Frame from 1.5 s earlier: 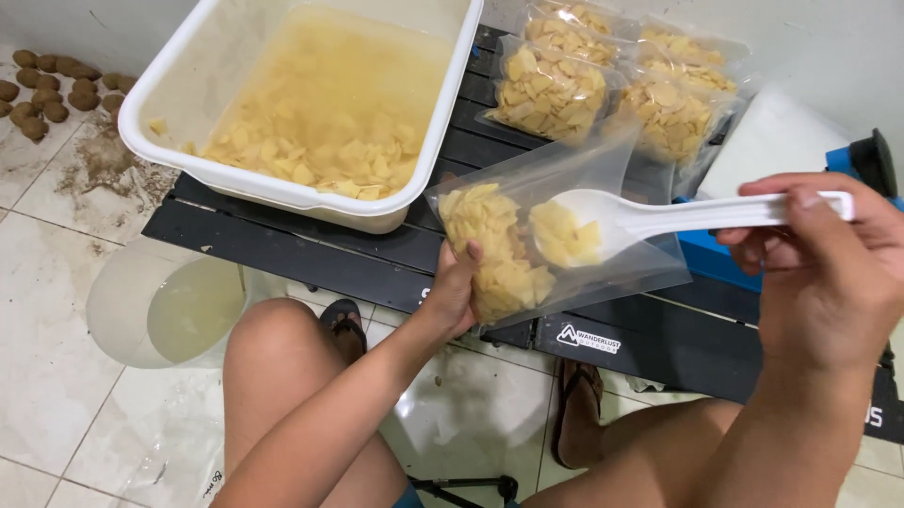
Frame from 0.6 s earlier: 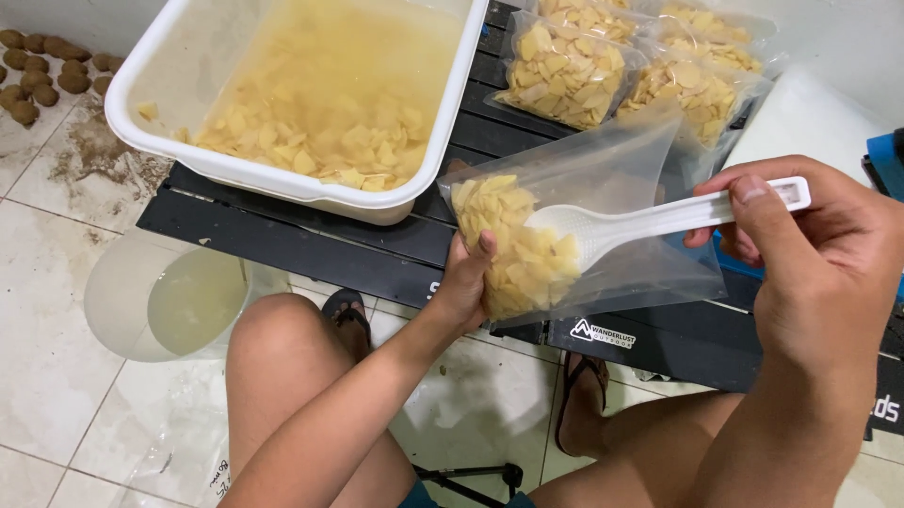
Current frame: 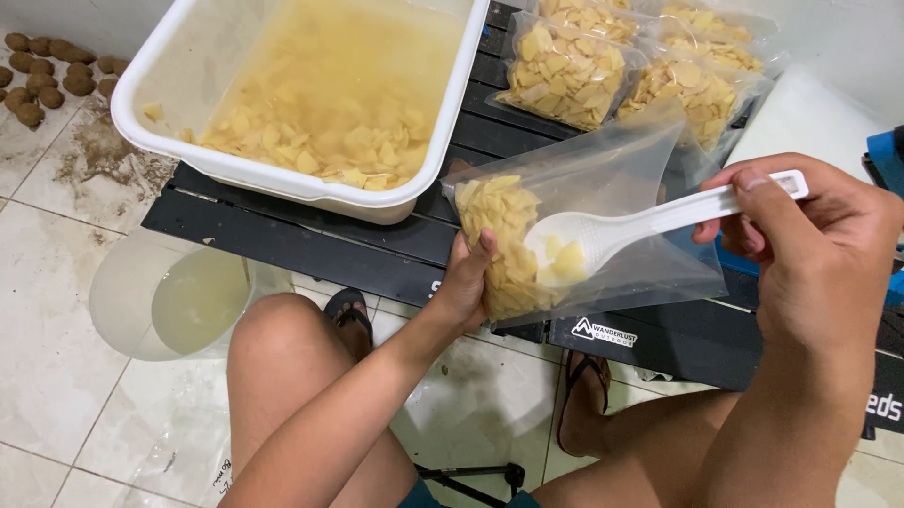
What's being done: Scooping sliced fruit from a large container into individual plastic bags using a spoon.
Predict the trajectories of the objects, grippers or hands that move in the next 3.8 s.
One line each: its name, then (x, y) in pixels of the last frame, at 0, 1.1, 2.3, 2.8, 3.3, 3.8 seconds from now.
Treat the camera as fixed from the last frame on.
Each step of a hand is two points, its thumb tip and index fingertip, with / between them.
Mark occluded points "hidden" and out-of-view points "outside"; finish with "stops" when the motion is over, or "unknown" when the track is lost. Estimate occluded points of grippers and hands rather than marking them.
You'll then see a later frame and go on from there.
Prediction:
white plastic spoon: (646, 223) (660, 202) (651, 198) (639, 216) (660, 194) (655, 203)
left hand: (488, 235)/(511, 216) (494, 233)/(518, 213) (497, 235)/(519, 214) (490, 228)/(516, 215) (491, 230)/(519, 214) (508, 235)/(517, 211)
right hand: (746, 175)/(716, 172) (766, 160)/(740, 162) (729, 170)/(716, 169) (710, 198)/(695, 189) (770, 164)/(744, 162) (766, 155)/(741, 159)

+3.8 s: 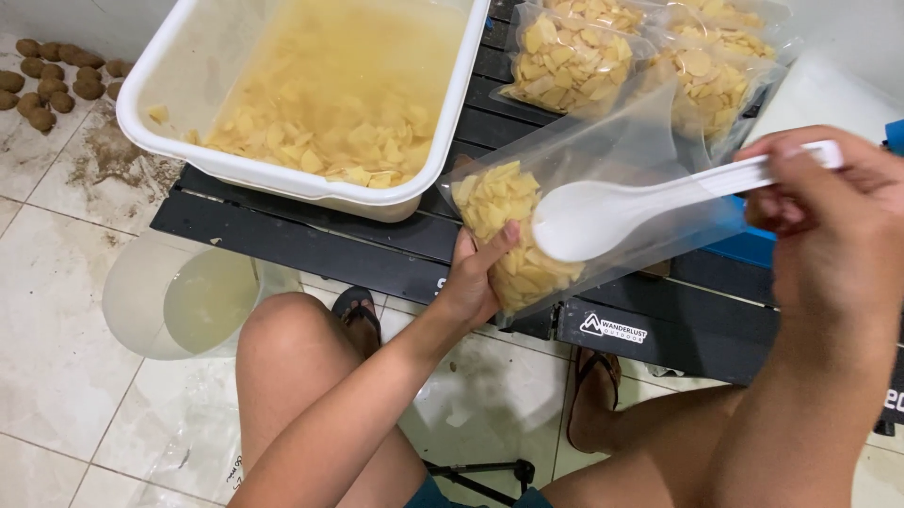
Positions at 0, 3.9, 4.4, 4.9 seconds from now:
white plastic spoon: (664, 195) (387, 121) (408, 96) (412, 86)
open clear plastic bag partly filled with yellow slices: (572, 209) hidden (534, 223) (544, 205)
right hand: (780, 143)/(754, 148) (419, 78)/(398, 77) (429, 58)/(416, 51) (550, 34)/(529, 28)

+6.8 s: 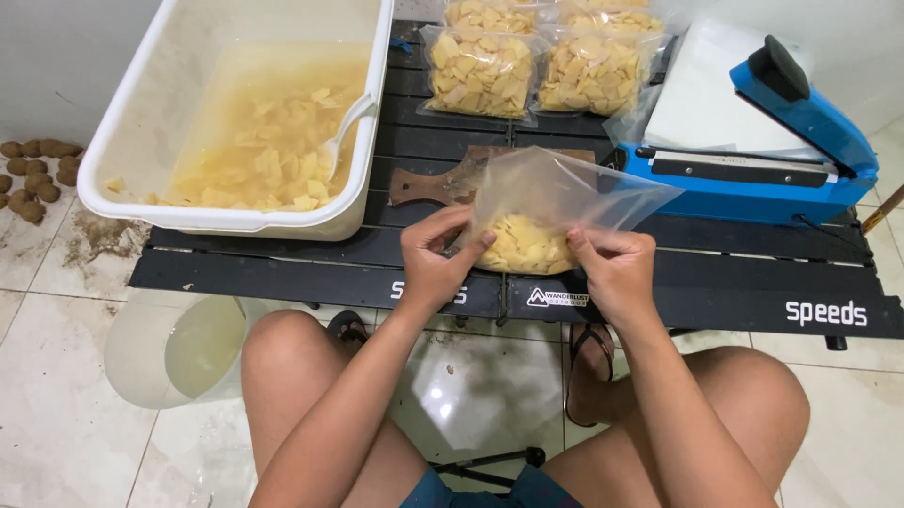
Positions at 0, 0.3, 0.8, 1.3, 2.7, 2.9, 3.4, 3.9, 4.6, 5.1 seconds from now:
open clear plastic bag partly filled with yellow slices: (540, 212) (534, 207) (531, 207) (529, 207) (526, 199) (522, 199) (520, 204) (517, 220) (514, 195) (513, 196)
left hand: (498, 234)/(483, 216) (478, 225)/(467, 213) (464, 221)/(461, 211) (442, 208)/(453, 212) (464, 215)/(474, 236) (462, 212)/(473, 237) (456, 214)/(456, 231) (455, 231)/(451, 247) (469, 217)/(453, 206) (480, 216)/(471, 202)
right hand: (566, 233)/(563, 236) (569, 243)/(577, 228) (578, 230)/(577, 217) (608, 215)/(595, 211) (586, 219)/(570, 236) (580, 208)/(566, 234) (565, 210)/(567, 232) (567, 232)/(575, 262) (551, 221)/(570, 213) (549, 220)/(585, 181)

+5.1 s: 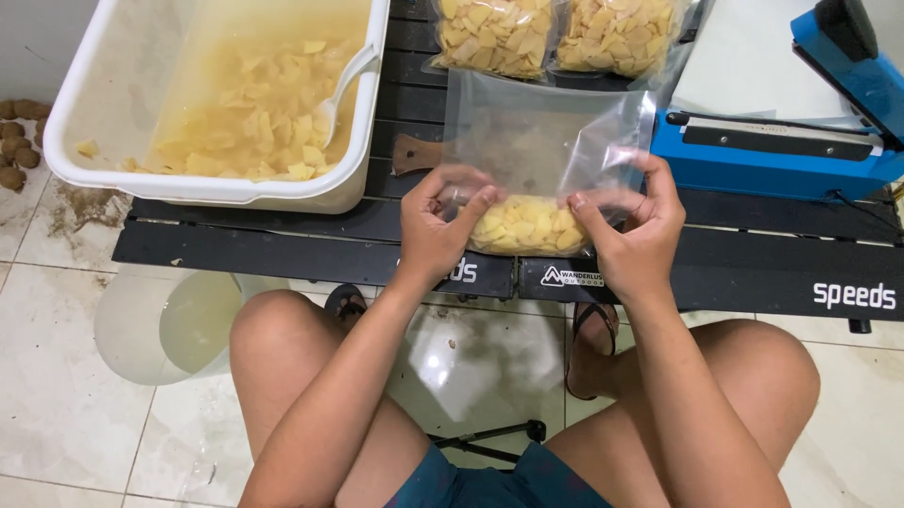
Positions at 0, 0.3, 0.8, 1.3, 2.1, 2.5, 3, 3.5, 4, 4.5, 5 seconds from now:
open clear plastic bag partly filled with yellow slices: (538, 169) (542, 174) (524, 184) (494, 10) (551, 117) (546, 163) (548, 166) (546, 163) (542, 166) (539, 168) (517, 193)
left hand: (500, 191)/(490, 175) (479, 189)/(425, 128) (474, 181)/(468, 167) (426, 151)/(397, 107) (468, 161)/(440, 120) (464, 178)/(469, 176) (459, 188)/(468, 190) (454, 188)/(465, 192) (511, 244)/(489, 190) (495, 210)/(493, 188) (460, 168)/(465, 156)
right hand: (577, 197)/(620, 154) (583, 190)/(654, 137) (552, 243)/(568, 181) (532, 34)/outside (558, 172)/(600, 117) (581, 218)/(611, 171) (614, 198)/(634, 179) (608, 204)/(683, 154) (567, 227)/(570, 200) (568, 219)/(573, 177) (595, 124)/(611, 29)

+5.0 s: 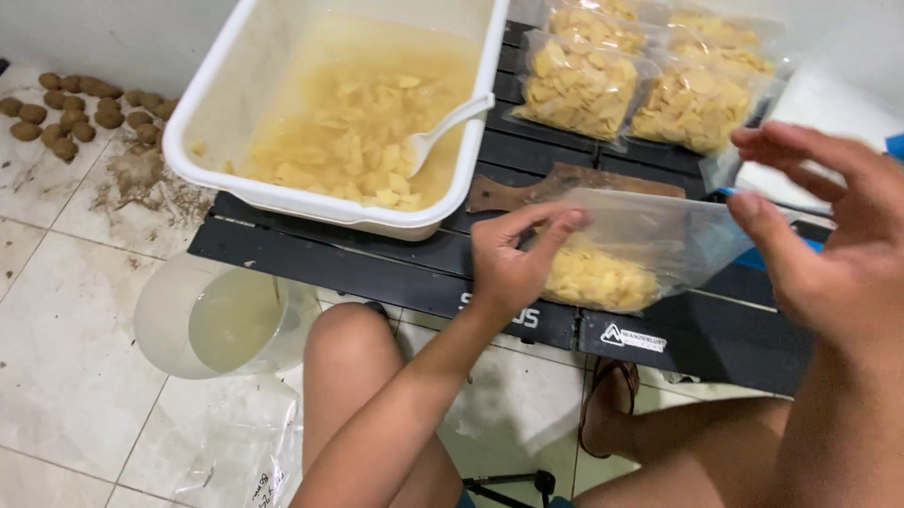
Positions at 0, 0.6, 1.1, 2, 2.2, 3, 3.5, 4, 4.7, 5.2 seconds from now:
white plastic spoon: (444, 126) (424, 142) (389, 154) (458, 101) (488, 85) (853, 134) (792, 220) (753, 231) (721, 208) (743, 190)
open clear plastic bag partly filled with yellow slices: (629, 254) (570, 247) (556, 260) (587, 236) (586, 228) (632, 238) (639, 253) (608, 242) (627, 231) (642, 221)
left hand: (576, 223)/(577, 212) (571, 265)/(542, 206) (560, 261)/(540, 188) (537, 214)/(529, 195) (533, 206)/(525, 188) (589, 220)/(575, 209) (594, 235)/(577, 210) (575, 305)/(565, 236) (567, 299)/(567, 239) (563, 277)/(540, 184)
right hand: (721, 204)/(760, 128) (455, 123)/(457, 111) (433, 135)/(428, 122) (498, 91)/(488, 80) (542, 74)/(550, 75) outside (853, 227)/(867, 216) (768, 233)/(820, 205) (769, 208)/(784, 188) (807, 191)/(822, 178)

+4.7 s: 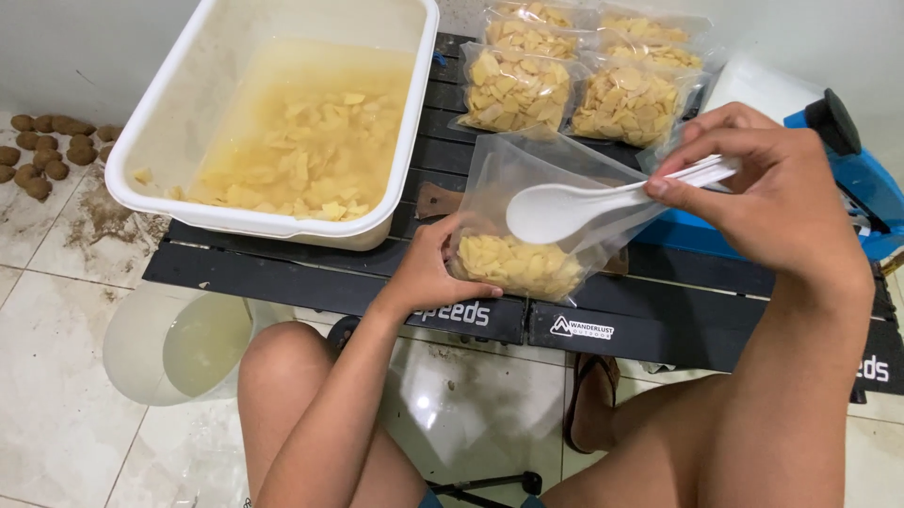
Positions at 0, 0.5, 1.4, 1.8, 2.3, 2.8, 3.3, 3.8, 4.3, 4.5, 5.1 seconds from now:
white plastic spoon: (619, 198) (630, 180) (645, 196) (634, 261) (632, 275) (635, 273) (607, 273) (594, 300) (596, 294) (614, 295) (649, 254)
open clear plastic bag partly filled with yellow slices: (544, 226) (554, 214) (563, 233) (559, 262) (560, 266) (560, 268) (556, 266) (554, 271) (557, 272) (560, 273) (554, 261)
left hand: (494, 293)/(490, 237) (487, 272)/(459, 186) (476, 238)/(496, 226) (459, 240)/(483, 233) (463, 244)/(488, 246) (460, 248)/(495, 241) (462, 248)/(490, 237) (463, 251)/(495, 237) (466, 250)/(497, 237) (468, 249)/(498, 239) (451, 239)/(498, 233)
right hand: (651, 194)/(661, 175) (674, 176)/(685, 163) (698, 189)/(720, 177) (671, 272)/(676, 245) (679, 286)/(674, 270) (688, 268)/(678, 258) (650, 255)/(643, 249) (647, 294)/(635, 281) (654, 289)/(640, 276) (671, 297)/(658, 280) (693, 257)/(694, 228)

